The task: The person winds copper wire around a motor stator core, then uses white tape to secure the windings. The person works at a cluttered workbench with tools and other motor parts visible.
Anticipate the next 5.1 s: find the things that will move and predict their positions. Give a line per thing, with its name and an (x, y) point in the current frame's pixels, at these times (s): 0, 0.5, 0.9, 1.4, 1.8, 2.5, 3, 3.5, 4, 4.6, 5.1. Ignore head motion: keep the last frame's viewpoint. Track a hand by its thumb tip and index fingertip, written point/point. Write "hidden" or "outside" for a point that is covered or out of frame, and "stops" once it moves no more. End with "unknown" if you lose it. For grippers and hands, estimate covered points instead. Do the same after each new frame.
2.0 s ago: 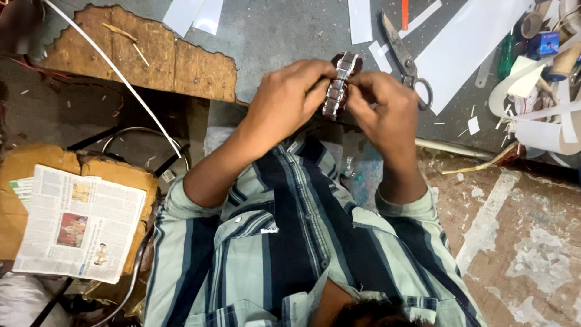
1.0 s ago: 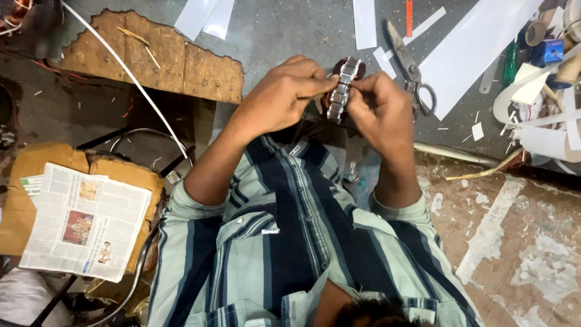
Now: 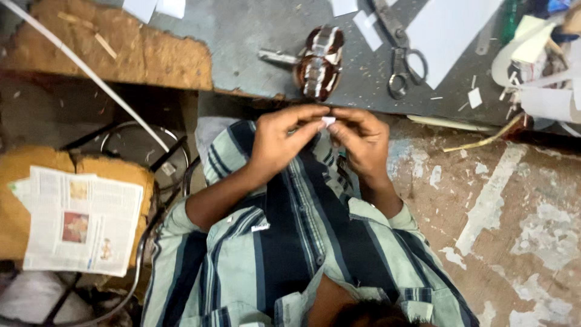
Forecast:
small white insulation paper piece: (329, 120) (328, 103) (330, 87) (332, 66) (336, 64) hidden hidden hidden hidden hidden hidden
left hand: (320, 124)/(324, 106) (318, 108)/(319, 97) (311, 83)/(310, 51) (311, 87)/(309, 54) (311, 90)/(308, 53) (303, 93)/(311, 74) (290, 74)/(291, 43) (289, 69)/(294, 51) (303, 53)/(301, 43) (296, 54)/(287, 26) (297, 50)/(287, 38)
right hand: (334, 127)/(336, 114) (338, 99)/(339, 98) (344, 62)/(345, 57) (336, 68)/(338, 58) (334, 75)/(336, 68) (333, 72)/(333, 62) (327, 77)/(328, 55) (326, 86)/(336, 59) (306, 69)/(309, 45) (309, 68)/(308, 48) (311, 67)/(303, 53)

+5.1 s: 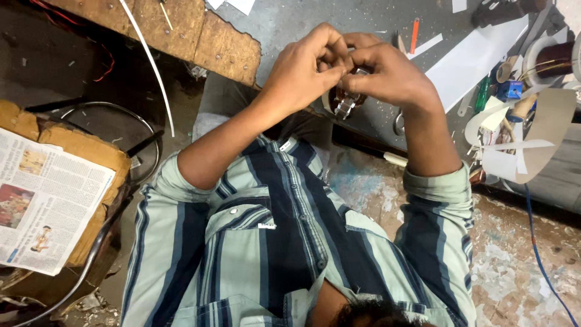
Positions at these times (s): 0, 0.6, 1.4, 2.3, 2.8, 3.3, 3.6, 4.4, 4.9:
copper-wound stator with metal shaft: (350, 90) (352, 90) (349, 86) (358, 91) (355, 91) (359, 85) (349, 86) (348, 82) (401, 85)
left hand: (342, 69)/(338, 57) (336, 84)/(332, 72) (330, 89)/(333, 48) (343, 90)/(339, 69) (356, 72)/outside (341, 66)/outside (329, 62)/(344, 52) (341, 131)/(331, 122) (339, 72)/(341, 33)
right hand: (349, 86)/(342, 73) (345, 74)/(350, 71) (364, 57)/(355, 59) (361, 98)/(380, 89) (421, 79)/(420, 56) (425, 62)/(435, 38) (398, 75)/(403, 63) (332, 115)/(364, 50) (383, 112)/(436, 72)

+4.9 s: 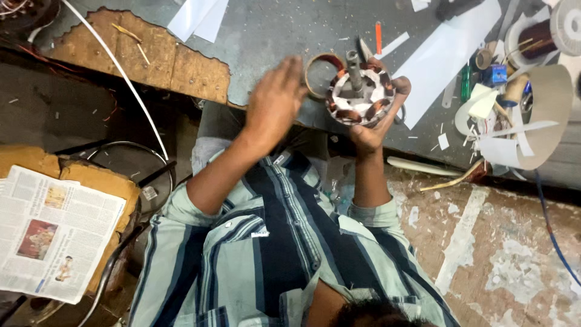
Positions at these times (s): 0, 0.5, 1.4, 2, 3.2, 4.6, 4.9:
copper-wound stator with metal shaft: (360, 94) (313, 101) (309, 86) (309, 86) (313, 82) stops
brown tape roll: (325, 76) (330, 78) (373, 62) stops
left hand: (309, 89)/(302, 56) (316, 83)/(316, 73) (294, 139)/(304, 120) (302, 183)/(304, 174) (310, 126)/(281, 77) (302, 111)/(307, 97) (294, 115)/(306, 104)
right hand: (349, 120)/(394, 77) (302, 136)/(350, 78) (296, 175)/(296, 172) (305, 201)/(292, 174) (345, 135)/(345, 133) (315, 109)/(316, 105) (316, 109)/(317, 107)

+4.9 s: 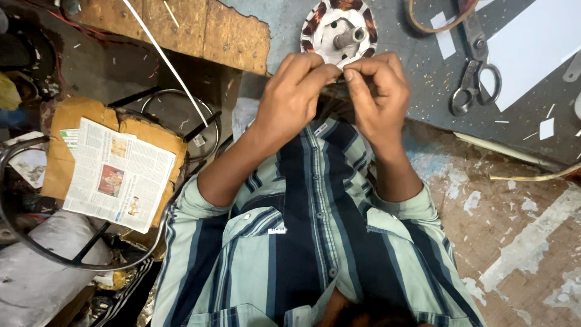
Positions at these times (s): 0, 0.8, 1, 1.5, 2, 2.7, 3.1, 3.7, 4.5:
brown tape roll: (441, 7) (441, 7) (441, 7) (441, 7) (441, 7) (441, 7) outside outside outside
left hand: (319, 82)/(335, 68) (324, 88)/(341, 67) (319, 86)/(333, 69) (344, 92)/(345, 65) (338, 91)/(346, 68) (322, 71)/(321, 41) (318, 40)/outside (331, 23)/outside (345, 12)/outside
right hand: (350, 73)/(351, 70) (358, 75)/(357, 57) (357, 75)/(359, 59) (357, 78)/(367, 65) (358, 78)/(365, 63) (382, 80)/(370, 78) (366, 32)/outside (362, 32)/outside (355, 12)/outside

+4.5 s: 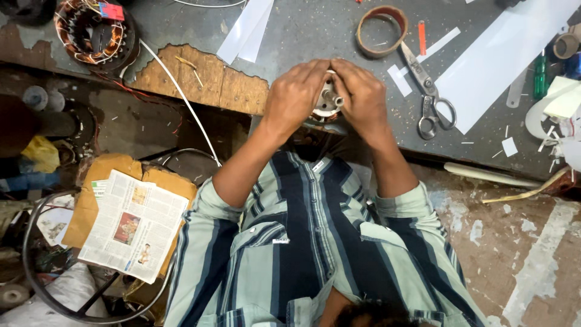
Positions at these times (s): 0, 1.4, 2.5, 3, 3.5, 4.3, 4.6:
copper-wound stator with metal shaft: (327, 93) (325, 96) (321, 97) (317, 98) (310, 96) (327, 91) (330, 84)
left hand: (326, 78)/(323, 62) (324, 81)/(323, 65) (321, 74)/(329, 58) (312, 68)/(315, 56) (305, 68)/(306, 61) (332, 99)/(338, 79) (316, 76)/(354, 58)
right hand: (334, 78)/(334, 63) (338, 84)/(342, 67) (337, 81)/(340, 67) (347, 87)/(352, 64) (416, 61)/(411, 56) (353, 81)/(356, 73) (350, 66)/(357, 57)

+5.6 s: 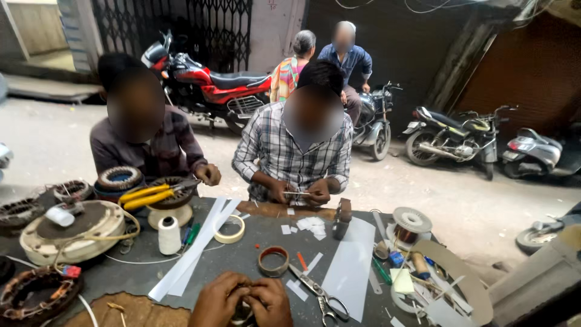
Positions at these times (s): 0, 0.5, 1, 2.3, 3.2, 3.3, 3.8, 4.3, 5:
copper-wound stator with metal shaft: (242, 310) (239, 306) (240, 306) (254, 310) (262, 303) (265, 302) (285, 300) (269, 302) (271, 288)
left hand: (244, 289)/(245, 278) (242, 290)/(245, 280) (243, 288)/(245, 275) (253, 299)/(257, 285) (269, 306)/(268, 291) (269, 302)/(266, 288) (248, 293)/(251, 285) (262, 326)/(267, 306) (268, 313)/(269, 296)
right hand: (248, 299)/(249, 293) (243, 298)/(241, 290) (245, 298)/(245, 288) (250, 306)/(252, 290) (265, 312)/(267, 290) (267, 315)/(275, 283) outside/(294, 270) outside/(259, 276) (283, 308)/(276, 295)

